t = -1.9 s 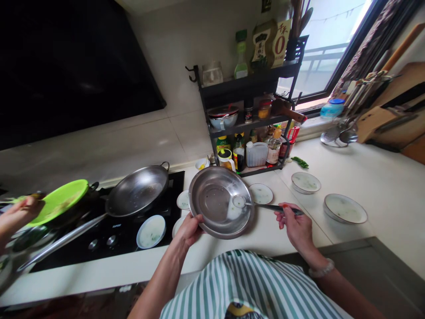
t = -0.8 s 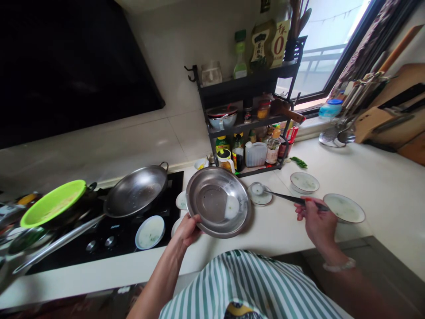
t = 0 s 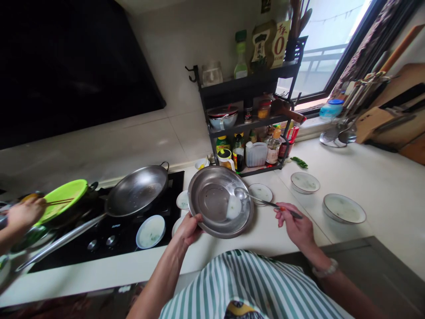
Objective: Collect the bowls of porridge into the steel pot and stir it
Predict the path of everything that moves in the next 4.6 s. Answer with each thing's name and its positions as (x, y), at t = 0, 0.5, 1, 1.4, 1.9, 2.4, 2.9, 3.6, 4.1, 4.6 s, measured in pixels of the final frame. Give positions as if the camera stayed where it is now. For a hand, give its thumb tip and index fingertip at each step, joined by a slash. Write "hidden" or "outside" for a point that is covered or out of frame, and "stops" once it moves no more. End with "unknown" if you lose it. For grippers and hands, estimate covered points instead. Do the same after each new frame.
steel ladle with dark handle: (266, 202) (256, 210) (261, 207) (263, 205) (283, 197) (281, 198) (255, 207) (261, 207) (286, 197) (283, 201)
right hand: (283, 208)/(276, 205) (277, 205)/(273, 208) (282, 205)/(279, 206) (284, 203)/(281, 204) (306, 197)/(302, 198) (298, 215)/(289, 210) (271, 215)/(265, 212) (283, 204)/(280, 206) (307, 198)/(303, 198) (299, 212)/(289, 208)

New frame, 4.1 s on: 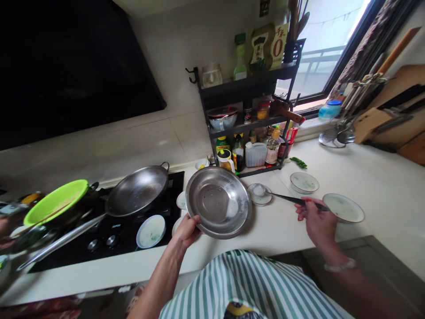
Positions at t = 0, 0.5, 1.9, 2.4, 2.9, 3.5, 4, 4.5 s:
wide steel basin: (218, 203) (218, 201) (241, 171) (261, 177) (263, 179) (260, 177) (256, 175) (254, 176)
steel ladle with dark handle: (286, 197) (283, 201) (287, 199) (286, 198) (286, 196) (278, 203) (281, 200) (280, 198)
left hand: (202, 220)/(200, 214) (202, 219)/(200, 213) (223, 193)/(218, 170) (232, 205)/(232, 179) (233, 206)/(235, 181) (233, 207)/(231, 179) (231, 207)/(228, 179) (231, 208)/(228, 180)
right hand: (306, 198)/(302, 198) (298, 211)/(289, 207) (303, 204)/(295, 201) (303, 205)/(294, 203) (300, 209)/(291, 206) (296, 217)/(287, 215) (298, 213)/(289, 211) (297, 212)/(287, 211)

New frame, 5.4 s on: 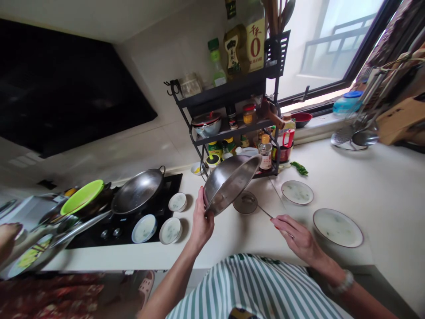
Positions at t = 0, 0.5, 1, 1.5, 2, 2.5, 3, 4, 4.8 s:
wide steel basin: (231, 183) (229, 184) (197, 186) (190, 216) (202, 223) (207, 220) (209, 213) (214, 210) (214, 210)
steel ladle with dark handle: (266, 212) (263, 214) (274, 205) (273, 201) (258, 205) (245, 217) (236, 218) (229, 217) (229, 217)
left hand: (209, 213)/(202, 187) (209, 214)/(200, 190) (190, 220)/(185, 215) (184, 247)/(179, 241) (195, 252)/(190, 250) (198, 246)/(193, 244) (199, 233)/(198, 230) (150, 250)/(159, 252) (144, 231)/(155, 229)
right hand: (281, 227)/(269, 222) (278, 225)/(266, 219) (291, 213)/(284, 208) (293, 202)/(291, 202) (278, 204)/(276, 203) (258, 217)/(257, 215) (242, 220)/(246, 217) (228, 246)/(234, 242) (175, 250)/(183, 238)

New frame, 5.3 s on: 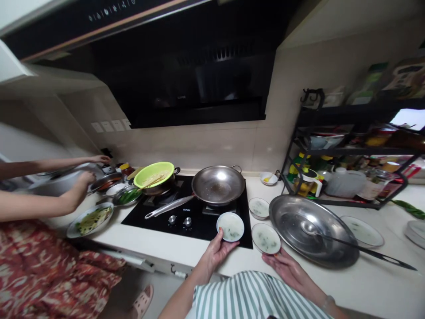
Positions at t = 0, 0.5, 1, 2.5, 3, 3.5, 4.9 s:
small blue-and-white bowl: (230, 227) (229, 227) (225, 232) (202, 187) (201, 180) (204, 180) (213, 176)
small white bowl with thin rim: (266, 238) (265, 238) (266, 242) (239, 181) (231, 177) hidden (230, 168)
left hand: (221, 227)/(227, 228) (221, 228)/(226, 229) (217, 234)/(222, 234) (192, 185)/(196, 187) (195, 177)/(196, 179) (199, 174)/(200, 179) (216, 188)/(213, 171)
right hand: (273, 256)/(271, 243) (271, 249)/(269, 240) (271, 253)/(272, 244) (247, 185)/(246, 181) (234, 178)/(237, 175) unknown

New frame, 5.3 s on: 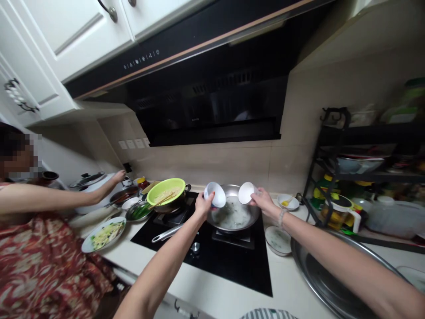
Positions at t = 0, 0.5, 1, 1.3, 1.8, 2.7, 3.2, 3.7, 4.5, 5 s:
small blue-and-white bowl: (215, 195) (223, 227) (225, 266) (220, 264) (222, 255) (229, 255) stops
small white bowl with thin rim: (247, 193) (271, 220) (292, 297) (289, 289) (305, 253) (355, 267) (367, 271) (364, 267) (287, 213) (282, 216)
small white bowl with thin rim: (278, 240) (278, 240) (278, 240) (278, 240) (278, 240) (278, 238) (277, 242) (278, 258) (288, 299) (291, 300)
left hand: (215, 193)/(210, 192) (211, 223)/(215, 224) (217, 265)/(219, 267) (214, 267)/(214, 268) (218, 265)/(222, 271) (271, 236)/(268, 236) (269, 240)/(264, 240) (269, 257)/(266, 256) (276, 300)/(269, 297) (277, 301)/(273, 302)
right hand: (250, 196)/(254, 187) (281, 226)/(282, 224) (309, 310)/(313, 312) (304, 305)/(308, 305) (321, 271)/(326, 269) (379, 292)/(385, 288) (392, 296)/(396, 289) (386, 288)/(388, 282) (291, 214)/(291, 209) (285, 217)/(285, 211)

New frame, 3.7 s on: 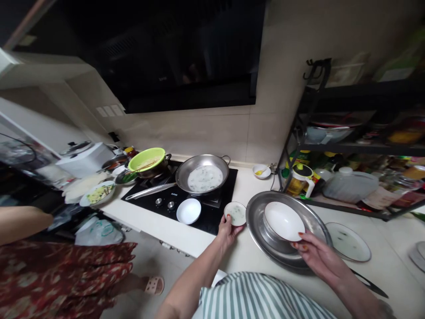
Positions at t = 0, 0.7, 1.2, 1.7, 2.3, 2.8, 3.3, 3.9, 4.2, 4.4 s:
small white bowl with thin rim: (284, 222) (251, 180) (249, 183) stops
small white bowl with thin rim: (235, 214) (233, 239) (235, 240) (226, 237) (198, 188) (196, 174) (193, 171) (199, 169) (195, 169) (193, 168)
left hand: (229, 213)/(228, 213) (224, 240)/(222, 238) (223, 241)/(225, 241) (216, 236)/(218, 237) (189, 188)/(193, 189) (190, 172)/(190, 175) (192, 169)/(186, 164) (200, 178)/(197, 166) (196, 172)/(189, 165) (188, 167)/(185, 167)
right hand: (296, 235)/(302, 232) (256, 181)/(257, 177) (253, 184)/(255, 179) (257, 182)/(257, 176) (294, 198)/(291, 192) unknown

